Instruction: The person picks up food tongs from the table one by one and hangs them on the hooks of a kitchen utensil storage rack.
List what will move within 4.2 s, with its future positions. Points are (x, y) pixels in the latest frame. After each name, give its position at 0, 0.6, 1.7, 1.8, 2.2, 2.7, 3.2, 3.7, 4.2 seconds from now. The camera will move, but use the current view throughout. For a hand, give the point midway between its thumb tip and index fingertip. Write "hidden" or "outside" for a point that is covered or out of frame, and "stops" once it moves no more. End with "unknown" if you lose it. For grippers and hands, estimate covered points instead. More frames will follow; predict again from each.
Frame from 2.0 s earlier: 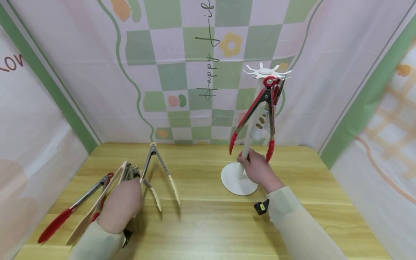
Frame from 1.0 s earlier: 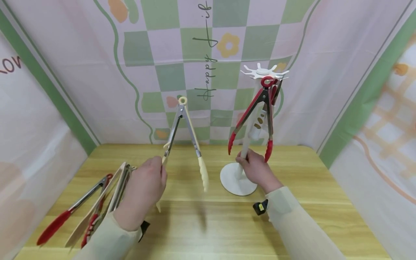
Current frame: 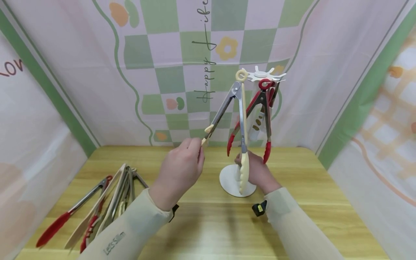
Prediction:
large cream-tipped steel tongs: (232, 121) (241, 122) (244, 121) stops
left hand: (208, 150) (215, 148) (226, 146) (226, 146) (220, 155) (205, 163) (196, 167) (192, 172) unknown

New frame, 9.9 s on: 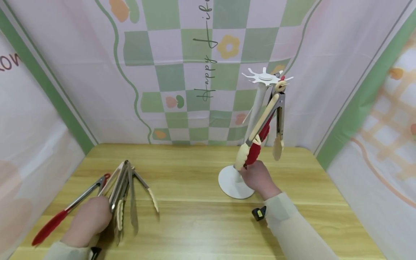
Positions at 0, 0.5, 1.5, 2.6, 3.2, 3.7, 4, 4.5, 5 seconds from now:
slotted all-steel tongs: (123, 194) (126, 183) (162, 152) (214, 136) (231, 134) (243, 131) (245, 130) (245, 129) (246, 126)
left hand: (115, 210) (119, 204) (156, 182) (204, 172) (213, 170) (224, 163) (228, 160) (230, 156) (238, 151)

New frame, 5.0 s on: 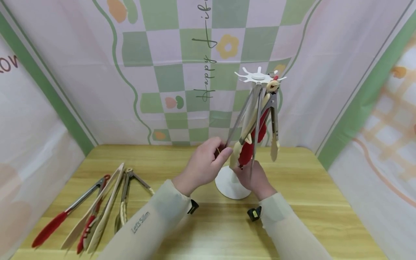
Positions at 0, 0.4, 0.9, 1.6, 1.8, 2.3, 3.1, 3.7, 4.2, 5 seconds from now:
left hand: (238, 152) (241, 148) (241, 148) (234, 161) (236, 153) (239, 151) stops

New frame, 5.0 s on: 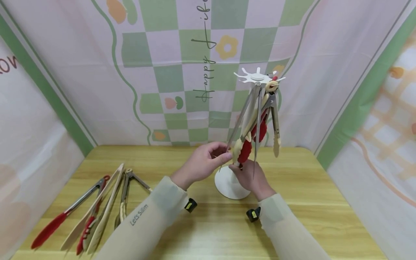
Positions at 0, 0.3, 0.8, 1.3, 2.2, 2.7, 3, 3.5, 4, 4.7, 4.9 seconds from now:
slotted all-steel tongs: (248, 125) (248, 127) (246, 127) (269, 132) stops
left hand: (241, 153) (240, 153) (237, 160) (226, 171) (211, 180) (204, 180) (200, 181) (197, 180) (192, 175) (189, 174) (189, 175)
right hand: (241, 165) (242, 166) (242, 167) (242, 169) (242, 169) (240, 166) (241, 169) (240, 173) (240, 173) stops

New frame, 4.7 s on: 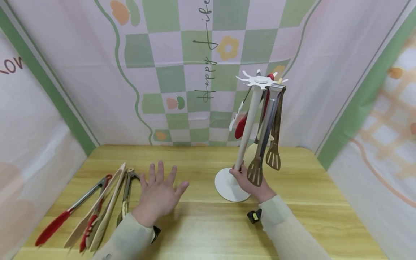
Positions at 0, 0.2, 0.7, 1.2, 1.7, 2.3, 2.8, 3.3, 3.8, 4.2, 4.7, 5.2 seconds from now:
small cream-tipped steel tongs: (133, 190) (133, 190) (133, 190) (133, 190) (133, 190) (136, 192) (147, 194) (162, 196) (159, 190) (165, 196) (170, 200) (168, 201)
left hand: (190, 173) (190, 174) (188, 177) (175, 187) (155, 195) (134, 215) (141, 204) (160, 198) (167, 192) (180, 205) (165, 202) (158, 215)

